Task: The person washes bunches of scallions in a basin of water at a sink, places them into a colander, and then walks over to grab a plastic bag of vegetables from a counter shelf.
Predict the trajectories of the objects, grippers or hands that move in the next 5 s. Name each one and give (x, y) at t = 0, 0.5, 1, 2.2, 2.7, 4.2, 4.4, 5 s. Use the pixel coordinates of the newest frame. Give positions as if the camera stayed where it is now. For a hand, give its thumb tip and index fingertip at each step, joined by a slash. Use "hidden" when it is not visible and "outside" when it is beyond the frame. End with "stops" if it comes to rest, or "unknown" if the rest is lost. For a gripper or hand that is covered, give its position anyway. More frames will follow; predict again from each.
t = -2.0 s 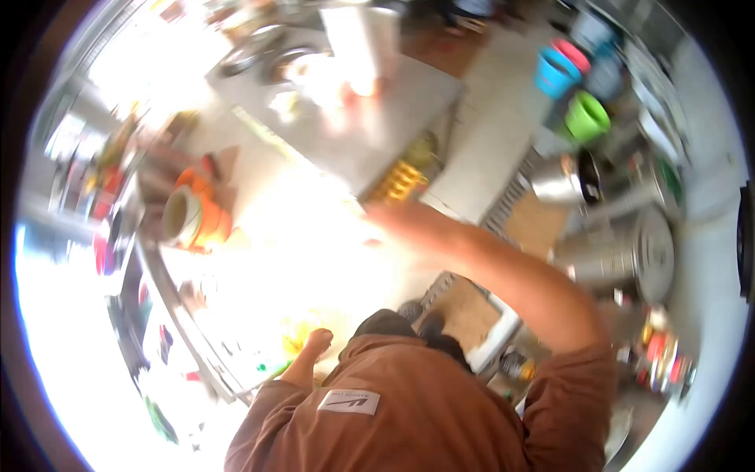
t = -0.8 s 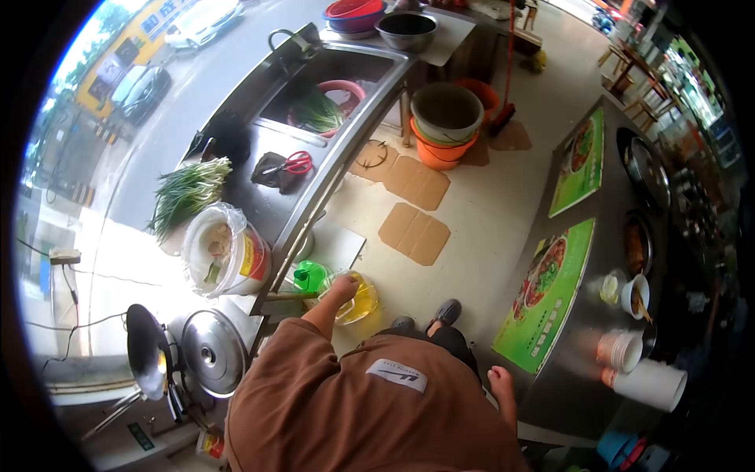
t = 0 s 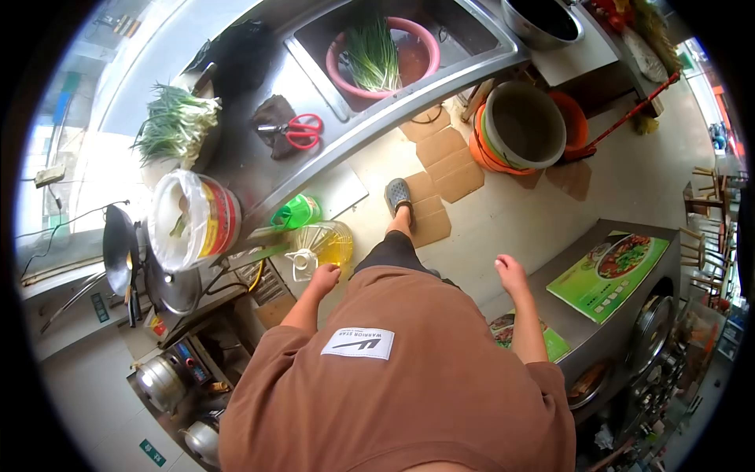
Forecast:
left hand: (339, 270)/(339, 270) (351, 196)/(352, 200) (348, 245)/(349, 248) (355, 223)/(354, 228) (353, 205)/(351, 210) (403, 55)/(411, 57) (408, 52)/(411, 56) (404, 67)/(399, 71)
right hand: (499, 261)/(501, 257) (487, 145)/(486, 144) (384, 56)/(392, 58) (400, 75)/(399, 75) (393, 64)/(393, 67) (412, 66)/(412, 71) (412, 72)/(413, 74) (440, 47)/(437, 49)

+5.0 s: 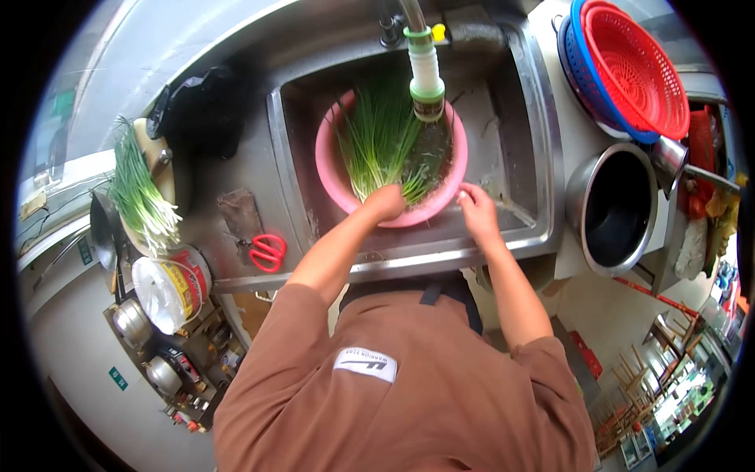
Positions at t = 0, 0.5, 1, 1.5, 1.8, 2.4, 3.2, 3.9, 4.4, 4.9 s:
small bunch of scallions: (421, 175) (333, 180) (75, 226) (120, 216) (129, 218) hidden hidden hidden hidden hidden
left hand: (404, 193)/(400, 186) (289, 209)/(296, 197) (97, 256)/(94, 250) (128, 223)/(124, 226) (117, 206)/(115, 194) (97, 222)/(94, 217) (353, 220)/(354, 209) (386, 174)/(380, 169) (384, 174)/(386, 170) (387, 176)/(389, 170)
right hand: (460, 191)/(459, 183) (424, 185)/(421, 178) (410, 187)/(407, 182) (421, 192)/(419, 189) (415, 191)/(413, 186) (420, 182)/(419, 177) (403, 168)/(405, 163) (404, 170)/(404, 165) (395, 177)/(399, 170) (402, 167)/(405, 158)

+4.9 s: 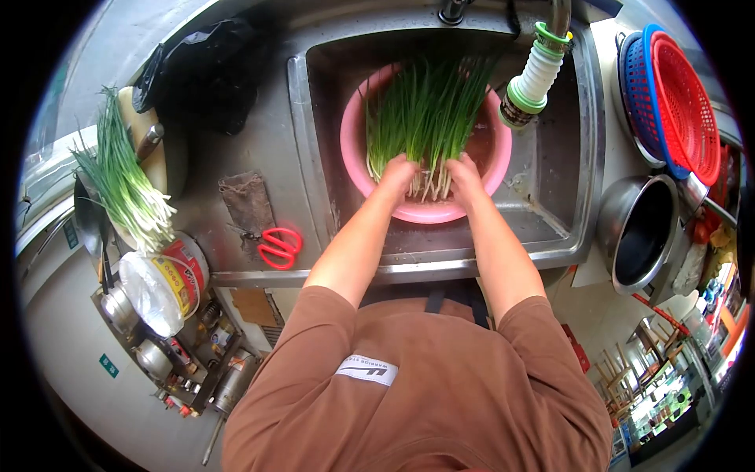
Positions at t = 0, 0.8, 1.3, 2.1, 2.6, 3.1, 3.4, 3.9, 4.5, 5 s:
bunch of scallions: (439, 130) (439, 131) (438, 130) (441, 132) (440, 126) (441, 133) (443, 133) (442, 131) (454, 144) (454, 165)
left hand: (419, 166)/(421, 158) (424, 168)/(424, 161) (424, 169)/(420, 159) (431, 169)/(430, 160) (433, 169)/(431, 163) (434, 182)/(438, 170) (435, 174)/(436, 166) (444, 173)/(443, 167) (441, 182)/(434, 188) (423, 195)/(415, 199)
right hand: (441, 160)/(442, 149) (437, 168)/(438, 159) (442, 165)/(445, 159) (443, 165)/(448, 158) (453, 159)/(459, 152) (435, 167)/(442, 160) (443, 166)/(448, 161) (443, 175)/(435, 164) (483, 173)/(479, 165) (509, 188)/(503, 179)

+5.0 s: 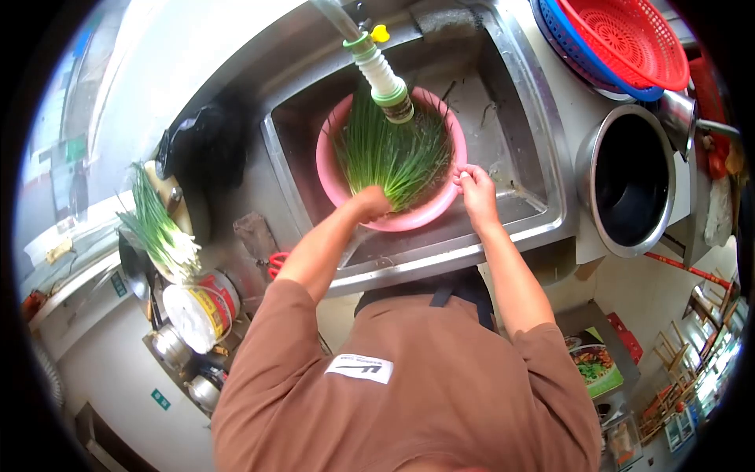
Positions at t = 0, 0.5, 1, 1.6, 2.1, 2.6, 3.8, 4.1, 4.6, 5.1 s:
bunch of scallions: (413, 171) (363, 188) (256, 205) (258, 224) (256, 237) (267, 231) (213, 267) (116, 313) (143, 252) (148, 239)
left hand: (392, 204)/(384, 210) (332, 215)/(327, 219) (259, 255)/(258, 258) (258, 274)/(264, 271) (258, 286)/(264, 281) (271, 280)/(281, 273) (227, 310)/(234, 302) (142, 336)/(140, 326) (156, 258)/(162, 256) (154, 261)/(149, 264)
right hand: (463, 177)/(457, 171) (458, 174)/(452, 167) (370, 196)/(370, 191) (409, 174)/(401, 174) (419, 144)/(410, 150) (308, 227)/(308, 227) (412, 159)/(410, 159) (443, 166)/(439, 166) (448, 167)/(445, 167) (483, 130)/(484, 116)

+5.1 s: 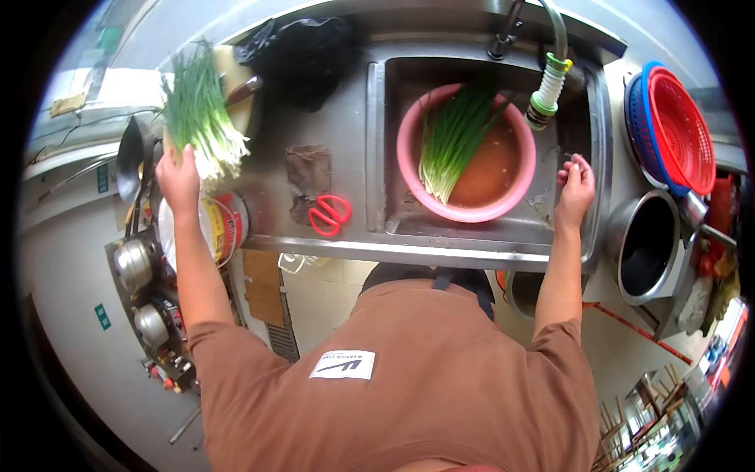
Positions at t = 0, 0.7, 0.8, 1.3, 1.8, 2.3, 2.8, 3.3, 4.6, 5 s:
bunch of scallions: hidden (459, 143) (469, 144) (472, 148) (474, 147) (471, 147) (477, 152) (473, 148) (475, 141) (476, 138)
left hand: (189, 145)/(178, 148) (391, 213)/(393, 204) (398, 212)/(399, 204) (442, 185)/(441, 182) (461, 175)/(459, 174) (460, 171)/(461, 168) (466, 177)/(463, 174) (466, 175)/(467, 174) (469, 171)/(467, 166) (468, 164)/(466, 161)
right hand: (572, 164)/(574, 155) (448, 164)/(450, 161) (457, 168)/(459, 164) (473, 171)/(473, 169) (479, 175)/(484, 169) (475, 167)/(477, 164) (481, 170)/(481, 169) (476, 175)/(470, 172) (472, 167)/(473, 158) (472, 162)/(473, 157)

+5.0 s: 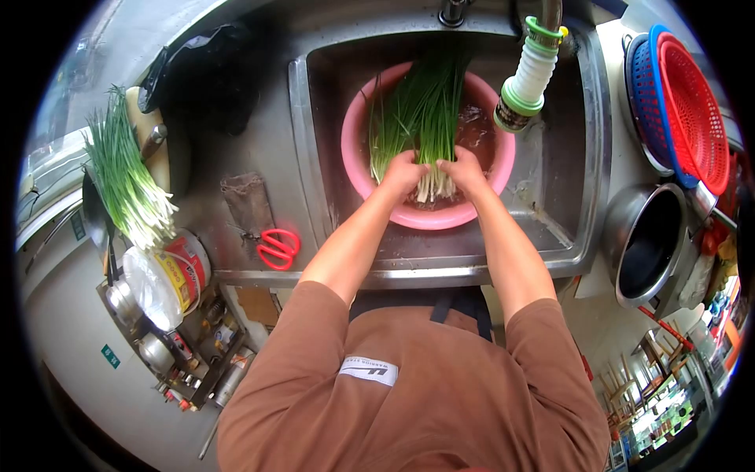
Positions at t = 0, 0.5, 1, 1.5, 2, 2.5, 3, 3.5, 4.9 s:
bunch of scallions: (439, 127) (437, 139) (435, 138) (427, 134) (428, 136) (429, 142) (443, 136) (442, 154) (414, 175)
left hand: (432, 162)/(429, 157) (421, 174)/(423, 168) (432, 177)/(429, 166) (429, 175)/(424, 162) (425, 172)/(422, 162) (423, 169)/(428, 167) (428, 182)/(421, 176) (415, 189)/(412, 177) (389, 221)/(384, 215)
right hand: (436, 158)/(438, 150) (451, 169)/(444, 166) (437, 168)/(436, 159) (433, 160)/(433, 159) (443, 159)/(443, 161) (439, 170)/(436, 166) (466, 169)/(464, 165) (490, 174)/(485, 167) (415, 189)/(417, 177)

